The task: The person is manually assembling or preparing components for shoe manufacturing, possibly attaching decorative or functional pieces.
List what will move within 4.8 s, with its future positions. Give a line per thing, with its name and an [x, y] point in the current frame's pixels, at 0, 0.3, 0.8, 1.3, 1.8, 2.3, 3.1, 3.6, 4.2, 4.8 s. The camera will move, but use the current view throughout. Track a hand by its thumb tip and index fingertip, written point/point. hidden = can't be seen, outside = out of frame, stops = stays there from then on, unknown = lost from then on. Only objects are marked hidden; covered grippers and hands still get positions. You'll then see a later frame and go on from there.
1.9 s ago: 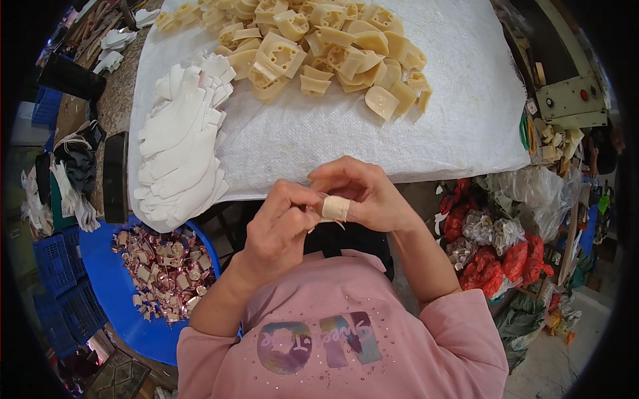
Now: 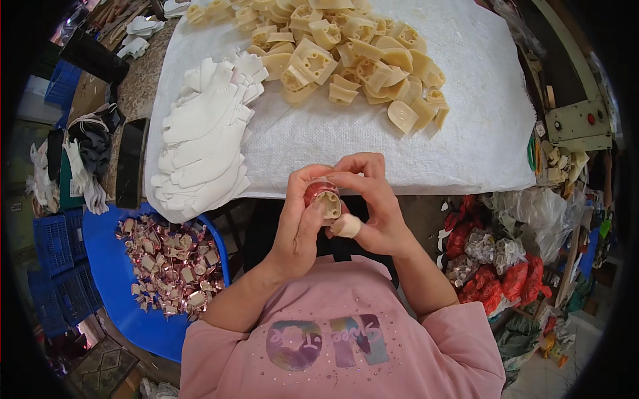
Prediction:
beige shoe heel with pink foil cover: [326, 202] [336, 219] [324, 197] [316, 185] [324, 188] [326, 197] [319, 188] [213, 199] hidden hidden
left hand: [318, 201]/[325, 166] [310, 207]/[326, 157] [309, 186]/[313, 150] [281, 184]/[301, 137] [333, 204]/[318, 163] [335, 204]/[322, 172] [331, 185]/[307, 176] [226, 199]/[195, 191] [178, 204]/[161, 189] [250, 159]/[245, 128]
right hand: [329, 216]/[328, 185] [321, 194]/[318, 199] [329, 199]/[309, 173] [345, 174]/[324, 153] [351, 160]/[332, 170] [335, 176]/[330, 176] [332, 169]/[317, 162] [298, 135]/[289, 118] [261, 94]/[240, 74] [213, 81]/[203, 63]

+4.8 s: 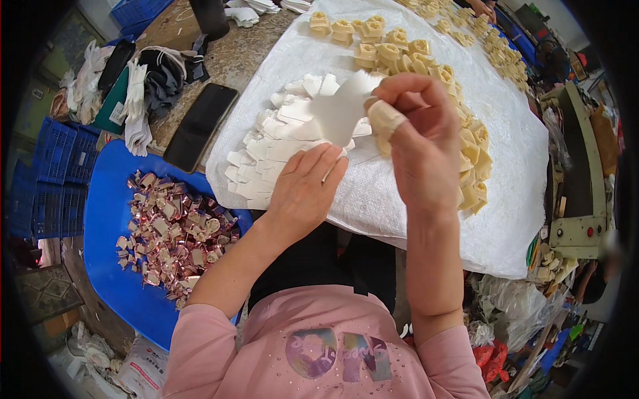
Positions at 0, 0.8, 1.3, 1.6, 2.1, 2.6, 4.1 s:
beige plastic shoe heel: [454, 196] [454, 196] [454, 196] [454, 196] [454, 196] [454, 196] [401, 245]
curved white strip with pink foil face: [341, 110] [326, 171] [343, 196] [294, 173] [343, 191] [360, 202] [380, 216]
curved white strip with pink foil face: hidden [337, 159] [358, 173] [358, 183] [417, 187] [403, 192] [403, 192]
left hand: [329, 186]/[343, 158] [337, 204]/[346, 209] [325, 196]/[340, 213] [291, 186]/[317, 197] [354, 206]/[355, 181] [354, 197]/[369, 190] [382, 217]/[398, 211]
right hand: [372, 115]/[373, 96] [366, 189]/[364, 169] [372, 185]/[384, 153] [388, 194]/[388, 163] [430, 201]/[441, 190] [444, 214]/[453, 209] [401, 244]/[424, 239]

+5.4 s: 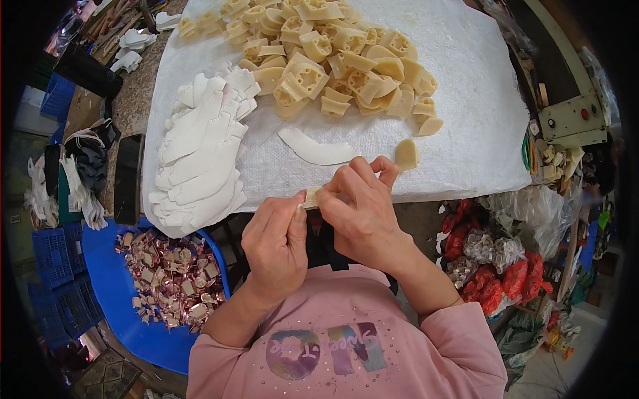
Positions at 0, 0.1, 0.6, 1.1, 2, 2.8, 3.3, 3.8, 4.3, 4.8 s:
beige plastic shoe heel: [313, 198] [315, 191] [320, 217] [322, 218] [328, 219] [332, 231] [317, 208] [330, 212] [335, 207] [318, 214]
curved white strip with pink foil face: [303, 202] [303, 204] [309, 210] [320, 221] [338, 206] [338, 238] [336, 196] [315, 208] [320, 214] [310, 200]
left hand: [302, 208]/[303, 194] [306, 209]/[306, 191] [317, 221]/[311, 207] [329, 219]/[316, 217] [316, 229]/[318, 228] [328, 233]/[317, 238] [311, 210]/[302, 201] [322, 211]/[315, 205] [331, 232]/[327, 220] [313, 213]/[317, 180]
right hand: [335, 213]/[327, 208] [334, 208]/[324, 201] [334, 217]/[323, 209] [331, 224]/[325, 215] [362, 214]/[341, 201] [333, 223]/[322, 198] [338, 201]/[327, 174] [329, 203]/[333, 195] [335, 216]/[330, 176] [322, 226]/[324, 193]

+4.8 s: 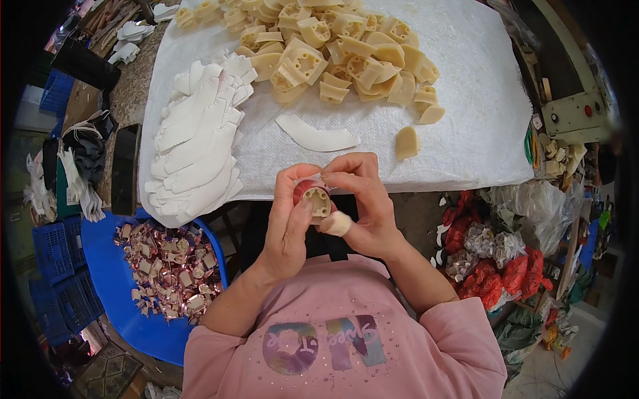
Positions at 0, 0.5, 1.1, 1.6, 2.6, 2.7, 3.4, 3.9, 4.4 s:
beige plastic shoe heel: [316, 201] [331, 220] [316, 200] [308, 187] [330, 209] [329, 210] [317, 193] [324, 188] [315, 187]
curved white strip with pink foil face: [308, 187] [309, 187] [311, 189] [305, 182] [326, 226] [325, 228] [320, 210] [324, 186] [311, 175]
left hand: [310, 200]/[314, 167] [315, 211]/[320, 162] [300, 192]/[304, 152] [307, 226]/[292, 145] [336, 215]/[325, 186] [338, 216]/[323, 190] [331, 191]/[307, 174] [327, 209]/[332, 198] [276, 170]/[332, 169]
right hand: [319, 214]/[321, 180] [320, 204]/[309, 204] [325, 198]/[305, 173] [313, 195]/[322, 175] [347, 183]/[332, 190] [344, 188]/[328, 191] [333, 175]/[319, 167] [337, 197]/[318, 183] [332, 164]/[320, 172]

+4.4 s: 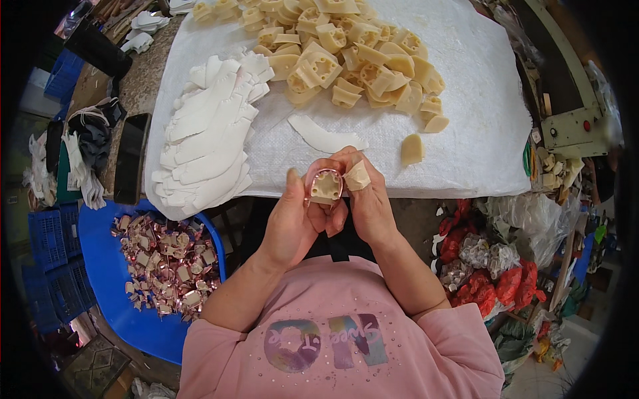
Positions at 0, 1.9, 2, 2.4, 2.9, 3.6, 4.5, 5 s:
beige plastic shoe heel: [411, 150] [397, 155] [395, 153] [381, 145] [330, 198] [334, 188] [334, 195] [334, 213]
curved white strip with pink foil face: [326, 139] [309, 172] [307, 172] [301, 169] [293, 173] [304, 178] [320, 195] [329, 187]
left hand: [289, 168]/[342, 170] [295, 165]/[315, 155] [292, 165]/[314, 155] [282, 165]/[306, 155] [296, 180]/[326, 168] [295, 183]/[319, 169] [314, 205]/[317, 182] [334, 200]/[322, 201]
right hand: [343, 165]/[331, 173] [407, 167]/[417, 154] [403, 168]/[410, 153] [387, 158]/[388, 138] [340, 195]/[345, 187] [344, 188]/[351, 181] [341, 201]/[340, 194] [339, 219]/[332, 211]

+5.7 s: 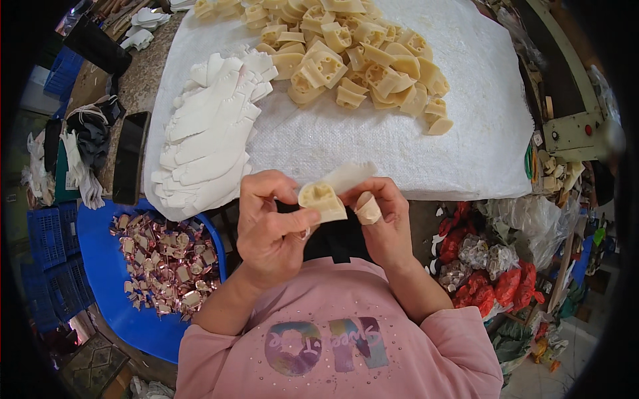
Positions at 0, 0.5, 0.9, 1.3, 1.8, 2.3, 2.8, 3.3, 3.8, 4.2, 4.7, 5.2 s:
beige plastic shoe heel: [321, 201] [341, 204] [334, 208] [337, 209] [342, 199] [354, 203] [347, 195] [342, 214] [337, 206] [337, 199] [329, 187] [328, 192]
curved white strip with pink foil face: [344, 178] [342, 193] [343, 210] [349, 220] [330, 195] [341, 202] [330, 199] [339, 196] [337, 196] [329, 189] [318, 188] [317, 195]
left hand: [316, 212]/[316, 212] [329, 217]/[334, 215] [324, 214]/[322, 217] [333, 215]/[329, 218] [339, 200]/[332, 192] [346, 201]/[335, 194] [337, 204]/[334, 163] [322, 202]/[337, 161] [329, 195]/[331, 162] [327, 192]/[330, 159] [289, 171]/[331, 144] [297, 176]/[332, 157]
right hand: [355, 205]/[351, 190] [364, 202]/[346, 193] [355, 197]/[341, 178] [338, 209]/[332, 178] [344, 196]/[344, 184] [355, 198]/[357, 188] [349, 207]/[352, 166] [345, 193]/[334, 179] [336, 205]/[318, 188] [343, 201]/[326, 177] [334, 208]/[336, 164] [337, 211]/[334, 181]

